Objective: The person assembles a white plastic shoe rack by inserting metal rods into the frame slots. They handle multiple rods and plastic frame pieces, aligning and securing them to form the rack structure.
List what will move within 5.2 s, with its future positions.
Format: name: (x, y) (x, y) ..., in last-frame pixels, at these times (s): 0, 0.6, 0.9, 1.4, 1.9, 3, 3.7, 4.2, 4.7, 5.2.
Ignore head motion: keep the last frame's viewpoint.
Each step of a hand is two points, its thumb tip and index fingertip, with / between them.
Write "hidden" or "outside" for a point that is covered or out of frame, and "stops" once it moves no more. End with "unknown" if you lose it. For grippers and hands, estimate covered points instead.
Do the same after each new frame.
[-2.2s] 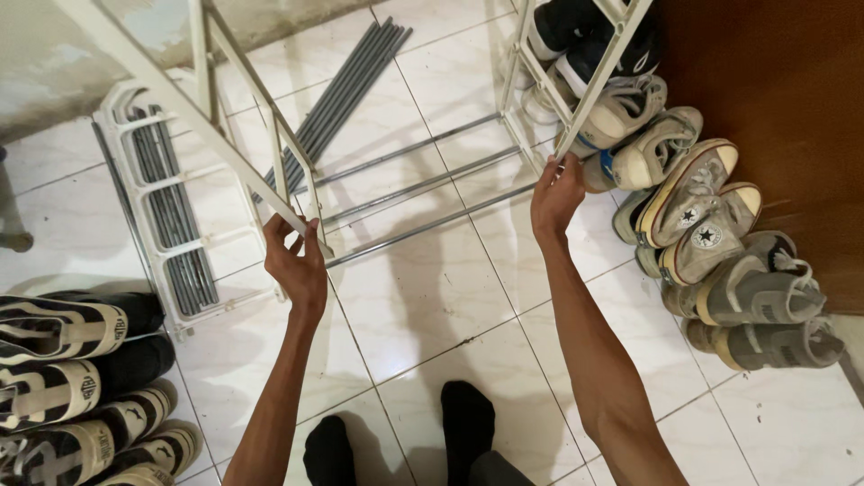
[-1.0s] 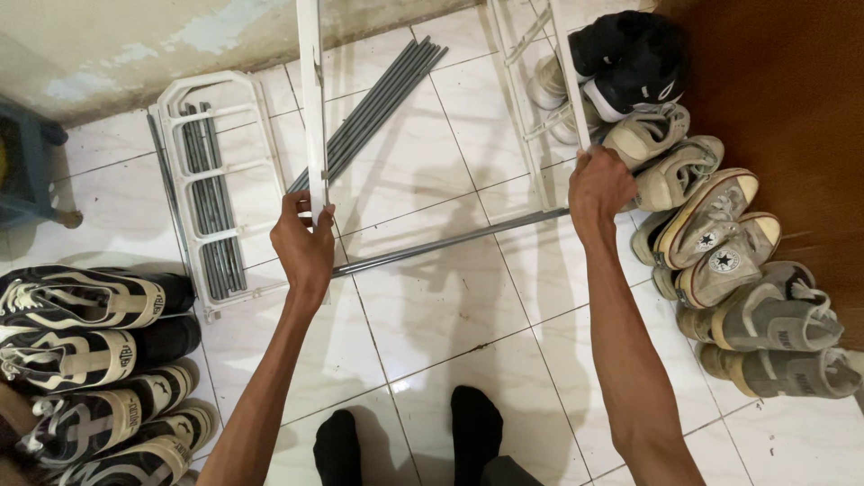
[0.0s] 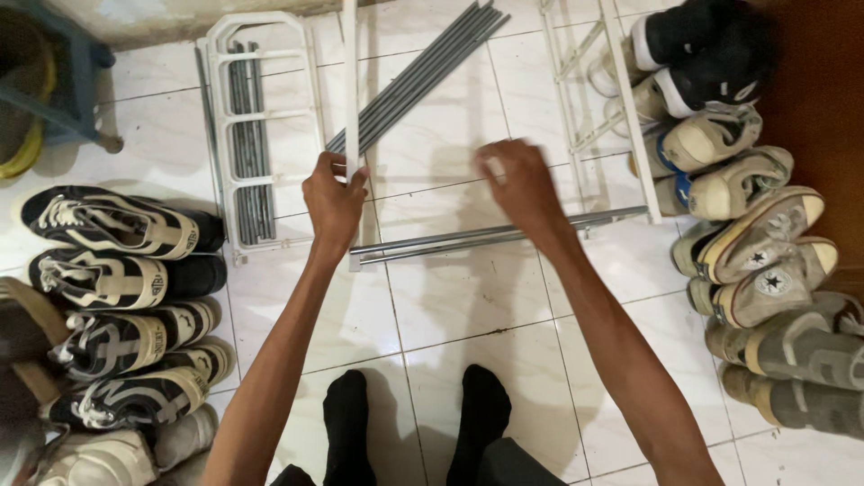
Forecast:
white plastic rack side frame: (352, 94) (355, 116) (344, 121) (327, 122) (331, 131) (332, 145) (332, 153) (334, 156) (337, 160) (338, 164)
left hand: (366, 170)/(349, 166) (357, 183)/(348, 178) (341, 174)/(342, 174) (330, 165)/(335, 166) (332, 163)/(341, 164) (332, 203)/(333, 188) (329, 201)/(331, 187) (332, 202)/(333, 187) stops
right hand: (479, 165)/(480, 161) (362, 263)/(365, 252) (354, 261)/(349, 248) (353, 252)/(352, 242) (353, 255)/(357, 246) (349, 253)/(350, 246) (350, 254)/(350, 245) (354, 256)/(355, 248) (352, 254)/(353, 243) (352, 254)/(354, 238)

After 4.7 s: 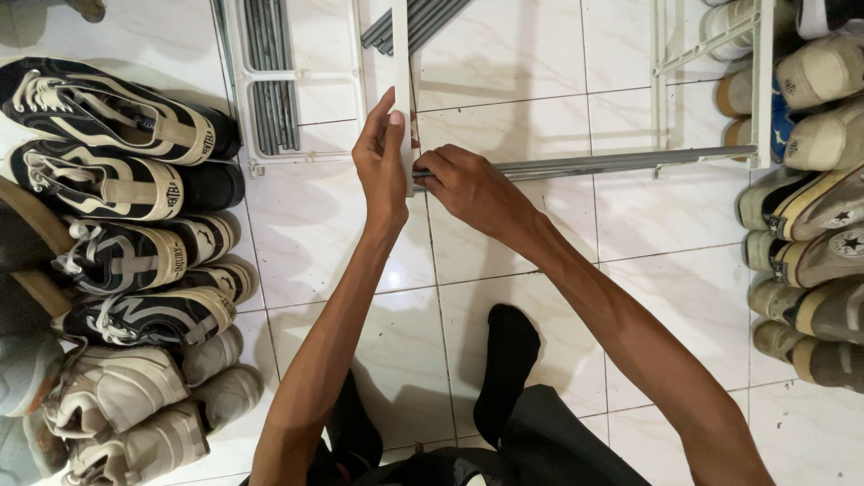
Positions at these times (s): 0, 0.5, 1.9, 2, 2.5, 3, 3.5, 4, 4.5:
left hand: (396, 116)/(394, 94) (397, 117)/(397, 95) (399, 182)/(399, 163) (400, 183)/(399, 164) (401, 186)/(400, 166) (405, 186)/(405, 164) (416, 207)/(404, 172) (409, 201)/(401, 171) (407, 198)/(400, 169)
right hand: (420, 184)/(422, 170) (423, 185)/(429, 166) (427, 188)/(420, 180) (428, 186)/(419, 175) (422, 190)/(416, 172) (478, 215)/(474, 188) (431, 204)/(435, 195) (431, 195)/(429, 184) (433, 185)/(427, 181)

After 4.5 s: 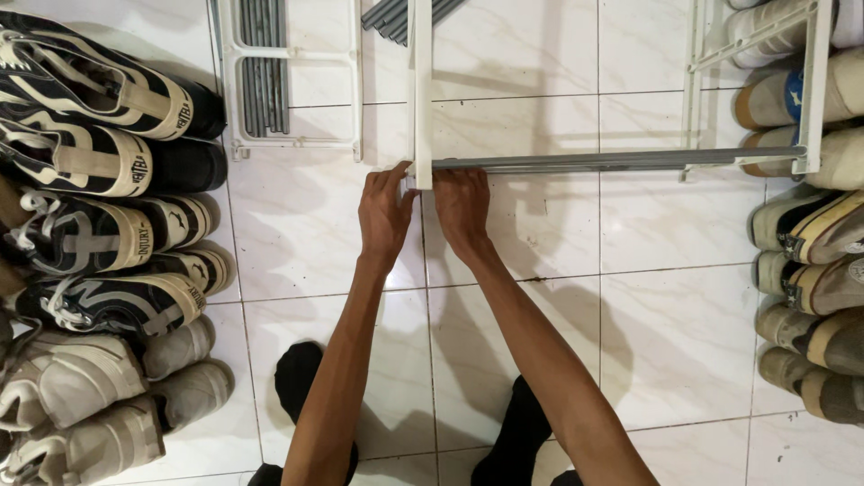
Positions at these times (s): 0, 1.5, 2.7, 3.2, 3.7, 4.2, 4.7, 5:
white plastic rack side frame: (421, 49) (418, 47) (411, 55) (411, 53) (416, 43) (413, 46) (404, 52) (404, 55)
left hand: (413, 192)/(407, 161) (416, 188)/(410, 153) (412, 176)/(409, 153) (411, 178)/(411, 152) (419, 183)/(409, 154) (410, 191)/(412, 164) (412, 191)/(413, 178) (407, 199)/(412, 174)

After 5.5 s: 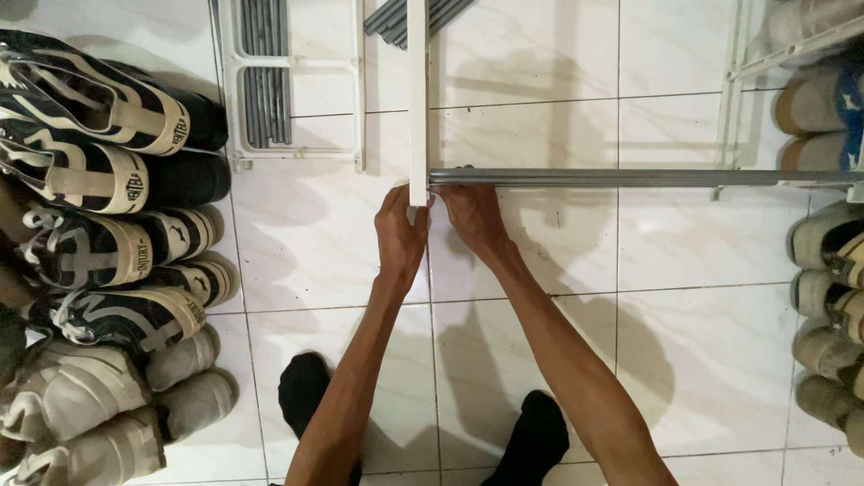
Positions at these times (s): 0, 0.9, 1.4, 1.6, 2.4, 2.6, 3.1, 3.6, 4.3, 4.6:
right hand: (438, 189)/(431, 186) (435, 182)/(436, 177) (432, 182)/(442, 183) (434, 184)/(441, 183) (450, 202)/(461, 190) (446, 190)/(450, 178) (444, 189)/(441, 180) (446, 183)/(448, 181) (453, 189)/(449, 181) (455, 191)/(449, 188)

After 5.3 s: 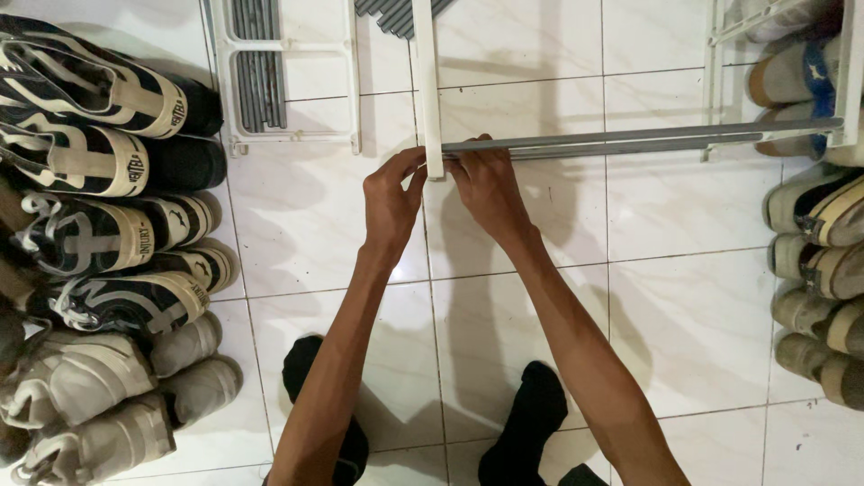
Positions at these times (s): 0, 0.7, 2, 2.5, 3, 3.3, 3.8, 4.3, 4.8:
white plastic rack side frame: (425, 46) (428, 45) (439, 36) (433, 45) (442, 45) (442, 46) (447, 43) (448, 39) (452, 27)
gray metal rod: (640, 135) (640, 135) (640, 135) (652, 144) (655, 144) (657, 139) (657, 140) (661, 136) (669, 138)
gray metal rod: (603, 146) (607, 148) (627, 152) stops
left hand: (423, 168)/(425, 148) (427, 172)/(427, 154) (440, 179)/(438, 143) (460, 191)/(438, 146) (459, 188)/(440, 144) (459, 184)/(440, 139) (460, 181)/(444, 135) (464, 178)/(446, 140) (473, 183)/(452, 139)
right hand: (448, 162)/(450, 159) (448, 166)/(449, 171) (465, 187)/(472, 185) (474, 168)/(463, 149) (468, 168)/(460, 154) (463, 163)/(462, 152) (464, 163)/(463, 149) (470, 162)/(470, 145) (478, 160)/(475, 153)

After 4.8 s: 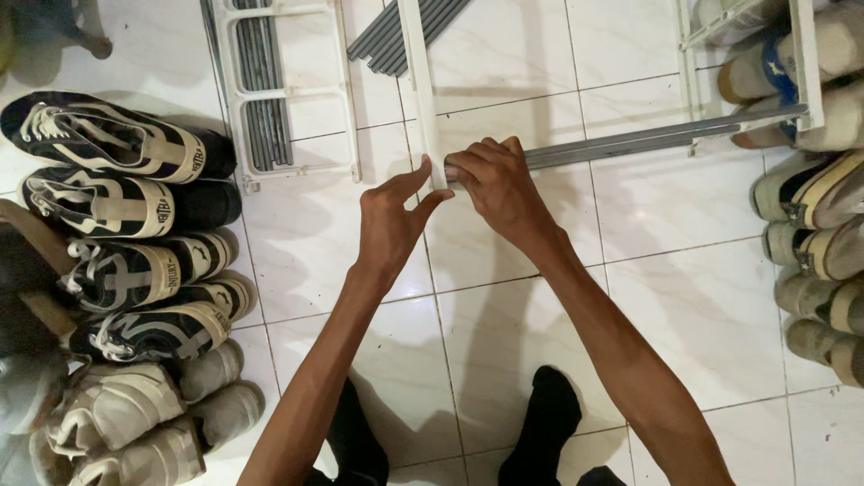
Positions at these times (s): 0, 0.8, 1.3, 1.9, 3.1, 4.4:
white plastic rack side frame: (417, 61) (414, 58) (417, 59) (408, 42) outside outside
white plastic rack side frame: (743, 22) (743, 22) (743, 22) (743, 22) outside outside
gray metal rod: (625, 138) (615, 141) (620, 142) (608, 134) (577, 137) (541, 133)
gray metal rod: (595, 149) (595, 149) (595, 149) (595, 149) (591, 156) (545, 107)
gray metal rod: (570, 159) (570, 159) (570, 159) (570, 159) (569, 163) (528, 74)
left hand: (451, 192)/(428, 155) (443, 194)/(424, 162) (449, 196)/(431, 157) (449, 152)/(422, 117) (417, 137)/(397, 113) (393, 137)/(360, 108)
right hand: (454, 172)/(451, 167) (455, 170)/(454, 163) (456, 168)/(462, 172) (489, 140)/(491, 142) (767, 87)/(790, 82) (713, 102)/(735, 81)

